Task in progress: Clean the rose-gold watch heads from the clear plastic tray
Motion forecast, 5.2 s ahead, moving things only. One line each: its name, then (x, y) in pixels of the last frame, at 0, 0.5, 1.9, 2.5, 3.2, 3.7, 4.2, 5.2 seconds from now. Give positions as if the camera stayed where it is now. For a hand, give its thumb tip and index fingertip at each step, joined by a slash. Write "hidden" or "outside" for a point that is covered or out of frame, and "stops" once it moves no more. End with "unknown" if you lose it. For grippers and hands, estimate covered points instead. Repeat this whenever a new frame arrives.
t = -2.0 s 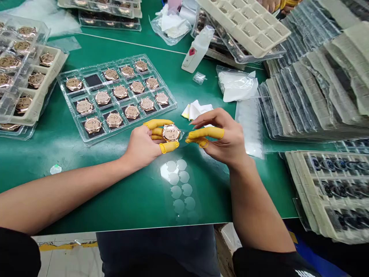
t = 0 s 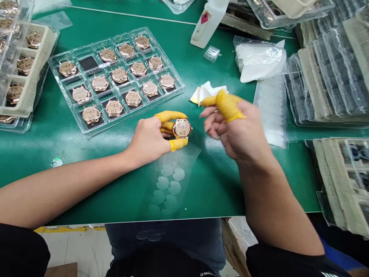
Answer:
rose-gold watch head: (182, 129) (182, 129) (182, 128) (181, 128) (89, 67) (88, 65) stops
rose-gold watch head: (67, 68) (67, 68) (67, 68) (67, 68) (67, 68) (70, 78) (96, 27) (180, 131)
small white wiping cloth: (206, 92) (206, 92) (206, 92) (206, 92) hidden hidden hidden (224, 90)
left hand: (187, 144)/(186, 120) (189, 145)/(188, 120) (188, 144)/(185, 121) (186, 144)/(187, 120) (181, 145)/(184, 138) (178, 145)/(179, 143) (185, 143)/(187, 133) (185, 146)/(185, 125)
right hand: (203, 99)/(206, 108) (182, 120)/(187, 132) (188, 130)/(185, 129) (176, 134)/(185, 129) (88, 62)/(86, 56) (77, 82)/(69, 70) (104, 30)/(117, 9) (192, 118)/(194, 111)

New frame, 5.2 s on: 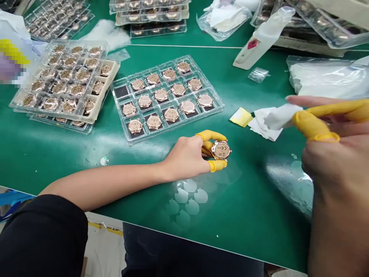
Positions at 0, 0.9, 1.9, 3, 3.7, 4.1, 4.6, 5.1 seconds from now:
rose-gold watch head: (221, 150) (221, 145) (214, 147) (220, 137) (239, 154) (233, 153) (223, 147) (223, 149)
small white wiping cloth: (283, 115) hidden (239, 147) hidden hidden (261, 131) (252, 144) (270, 160)
left hand: (224, 165)/(225, 144) (223, 161)/(224, 138) (222, 161)/(223, 137) (228, 155)/(220, 127) (237, 174)/(240, 144) (235, 171)/(236, 143) (224, 163)/(226, 140) (222, 164)/(227, 141)
right hand: (236, 139)/(238, 131) (226, 142)/(226, 144) (217, 141)/(217, 140) (225, 144)/(225, 137) (239, 146)/(242, 156) (232, 154)/(240, 164) (238, 140)/(237, 136) (226, 149)/(224, 149)

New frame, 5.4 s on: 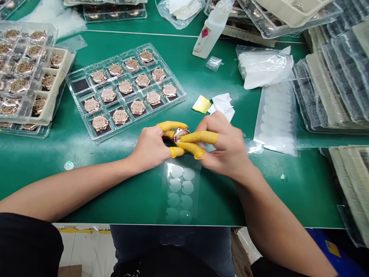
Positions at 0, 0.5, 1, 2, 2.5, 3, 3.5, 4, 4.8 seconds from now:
rose-gold watch head: (182, 136) (187, 144) (191, 153) (193, 157) (190, 150) (183, 136) stops
small white wiping cloth: (208, 146) (202, 124) stops
left hand: (183, 151)/(187, 128) (186, 154)/(194, 135) (189, 159)/(203, 150) (190, 162)/(203, 153) (189, 160)/(197, 143) (188, 151)/(190, 127) stops
right hand: (182, 137)/(179, 137) (197, 133)/(193, 127) (198, 135)/(193, 135) (200, 143)/(196, 142) (202, 129)/(201, 130) (187, 137)/(187, 134) (184, 137)/(189, 136) (187, 135)/(189, 135) (221, 107)/(221, 104)

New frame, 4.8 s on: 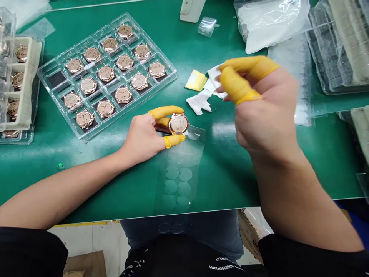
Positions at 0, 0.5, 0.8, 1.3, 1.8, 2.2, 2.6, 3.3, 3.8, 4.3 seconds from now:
rose-gold watch head: (178, 124) (177, 121) (177, 122) (175, 126) (174, 133) (173, 134) (174, 134) (174, 135) (176, 133) (180, 131)
small yellow pad: (197, 80) (197, 80) (196, 78) (212, 73) (192, 126) (184, 131) (188, 139) (185, 133) (200, 103) hidden
left hand: (182, 140)/(183, 113) (184, 137)/(181, 112) (183, 138)/(182, 112) (176, 137)/(179, 119) (176, 142)/(174, 124) (177, 141)/(177, 126) (177, 140)/(175, 126) (179, 144)/(175, 127) (178, 143)/(175, 126) (176, 137)/(179, 128)
right hand: (215, 79)/(215, 77) (205, 81)/(198, 94) (185, 83)/(196, 73) (201, 73)/(217, 69) (199, 123)/(193, 126) (193, 128)/(184, 135) (198, 130)/(184, 139) (200, 124)/(185, 134) (203, 110)/(202, 97) (176, 142)/(177, 121)

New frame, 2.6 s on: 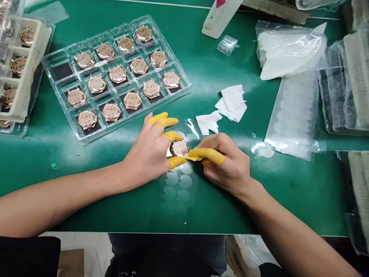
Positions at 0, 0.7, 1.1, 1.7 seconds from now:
small yellow pad: (194, 157) (192, 151) (211, 122) hidden
right hand: (206, 150)/(191, 158) (209, 145)/(193, 153) (213, 130)/(215, 116) (181, 157)/(185, 136)

